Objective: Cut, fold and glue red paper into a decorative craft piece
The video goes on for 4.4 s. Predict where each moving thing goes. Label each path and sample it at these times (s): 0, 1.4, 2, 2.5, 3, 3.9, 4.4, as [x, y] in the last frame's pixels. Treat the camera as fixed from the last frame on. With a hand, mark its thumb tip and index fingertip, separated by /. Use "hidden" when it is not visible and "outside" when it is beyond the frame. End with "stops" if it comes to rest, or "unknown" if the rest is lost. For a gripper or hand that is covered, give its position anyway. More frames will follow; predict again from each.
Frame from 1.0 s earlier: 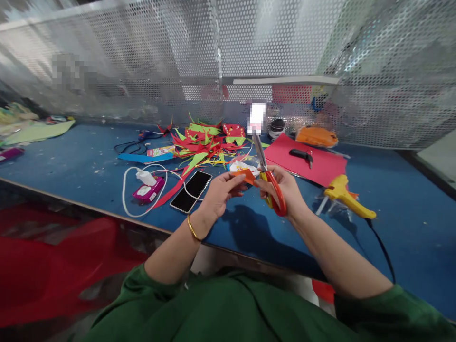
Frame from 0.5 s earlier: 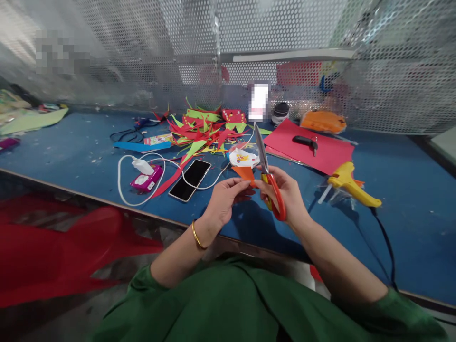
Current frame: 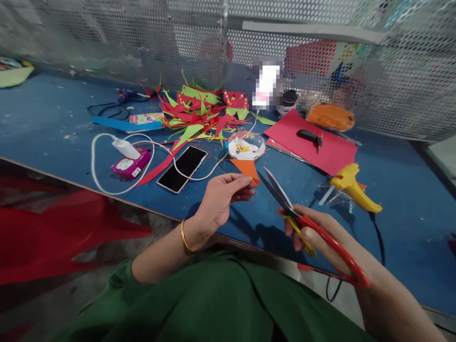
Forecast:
red and yellow handled scissors: [294, 215] [284, 218] stops
small orange paper piece: [247, 169] [251, 175] [251, 175] [250, 175] [251, 175] [253, 180] [253, 180]
left hand: [253, 176]/[251, 182] [256, 184]/[250, 184] [256, 184]/[254, 186] [257, 184]/[255, 187] [253, 179]/[252, 185] [253, 184]/[254, 190] [249, 176]/[247, 182]
right hand: [296, 228]/[284, 227] [276, 225]/[275, 228] [274, 226]/[269, 225] [271, 226]/[271, 226] [276, 223]/[271, 225] [274, 227]/[271, 227] [271, 227]/[270, 227]

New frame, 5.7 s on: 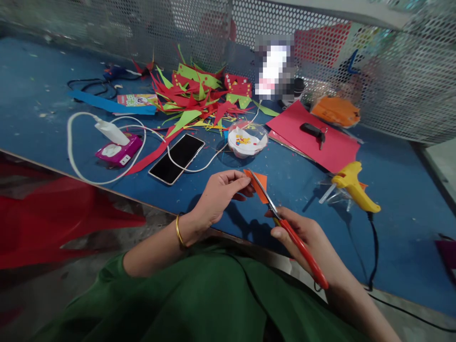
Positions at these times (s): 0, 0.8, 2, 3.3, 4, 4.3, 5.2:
red and yellow handled scissors: [280, 219] [279, 218] [281, 173] [247, 131] [273, 134] [273, 141] [289, 184]
small orange paper piece: [256, 184] [258, 186] [231, 154] [214, 112] [228, 117] [239, 122] [252, 143]
left hand: [253, 179]/[252, 185] [253, 179]/[254, 185] [237, 150]/[239, 146] [221, 109]/[220, 112] [234, 113]/[234, 113] [243, 123]/[243, 126] [252, 144]/[251, 146]
right hand: [268, 228]/[271, 229] [268, 225]/[272, 229] [268, 182]/[265, 173] [230, 132]/[241, 146] [264, 136]/[266, 138] [266, 145]/[266, 143] [274, 198]/[279, 191]

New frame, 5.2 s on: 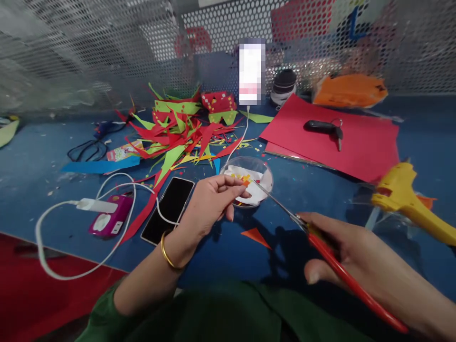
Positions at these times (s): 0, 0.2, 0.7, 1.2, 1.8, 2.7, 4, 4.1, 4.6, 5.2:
red and yellow handled scissors: [309, 233] [303, 234] [296, 235] stops
left hand: [246, 186]/[245, 187] [247, 189]/[246, 191] [249, 191]/[250, 193] [251, 191]/[249, 194] [250, 191]/[251, 198] [248, 189]/[249, 193] [250, 189]/[249, 196] [249, 189]/[248, 196] [251, 188]/[250, 196] [246, 188]/[248, 192]
right hand: [291, 265]/[297, 240] [285, 261]/[303, 254] [280, 250]/[294, 253] [280, 247]/[283, 244] [280, 246]/[286, 246] [277, 259]/[287, 241] [280, 247]/[278, 236] [279, 247]/[279, 239] [279, 247]/[289, 250] [278, 256]/[285, 238]

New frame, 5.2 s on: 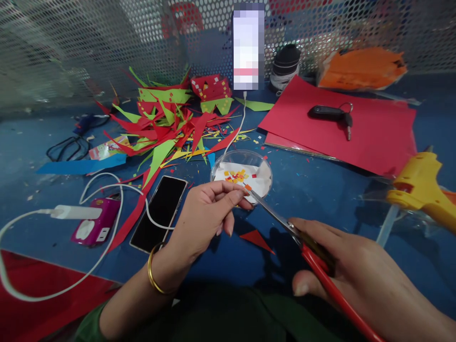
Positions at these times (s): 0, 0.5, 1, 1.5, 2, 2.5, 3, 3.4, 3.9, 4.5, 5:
right hand: [283, 272]/[289, 245] [283, 269]/[280, 238] [287, 262]/[281, 235] [286, 261]/[283, 244] [287, 261]/[294, 244] [284, 269]/[285, 241] [286, 260]/[280, 231] [287, 261]/[281, 235] [286, 261]/[286, 248] [284, 273]/[288, 238] [285, 266]/[281, 233]

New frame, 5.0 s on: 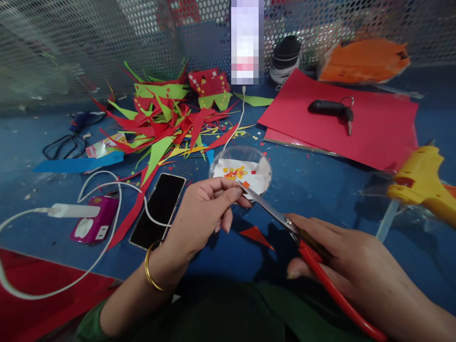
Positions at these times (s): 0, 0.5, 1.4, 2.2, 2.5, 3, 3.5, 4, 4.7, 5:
right hand: [284, 262]/[281, 229] [284, 258]/[280, 233] [285, 254]/[286, 243] unknown

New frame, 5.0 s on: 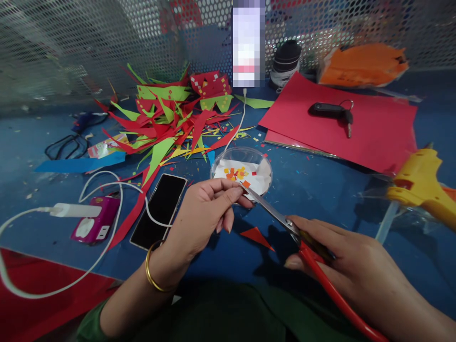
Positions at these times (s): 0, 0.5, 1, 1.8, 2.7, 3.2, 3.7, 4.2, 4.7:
red and yellow handled scissors: [299, 239] [298, 238] [299, 241] [301, 242] [317, 232] [344, 224] [340, 261] [334, 268] [333, 260]
small orange paper piece: [244, 187] [244, 187] [245, 188] [244, 189] [245, 189] [286, 230] [282, 262] [277, 278] [282, 279]
left hand: [244, 186]/[245, 194] [243, 186]/[245, 194] [244, 187]/[246, 196] [242, 183]/[245, 193] [245, 188]/[246, 192] [283, 235]/[286, 234] [280, 263]/[283, 255] [276, 272]/[282, 270] [286, 284]/[282, 283]
right hand: [287, 257]/[281, 232] [285, 269]/[283, 235] [287, 258]/[278, 230] [286, 261]/[286, 248] [291, 246]/[289, 225] [294, 256]/[298, 207] [295, 291]/[294, 236] [292, 306]/[289, 241] [290, 298]/[290, 241]

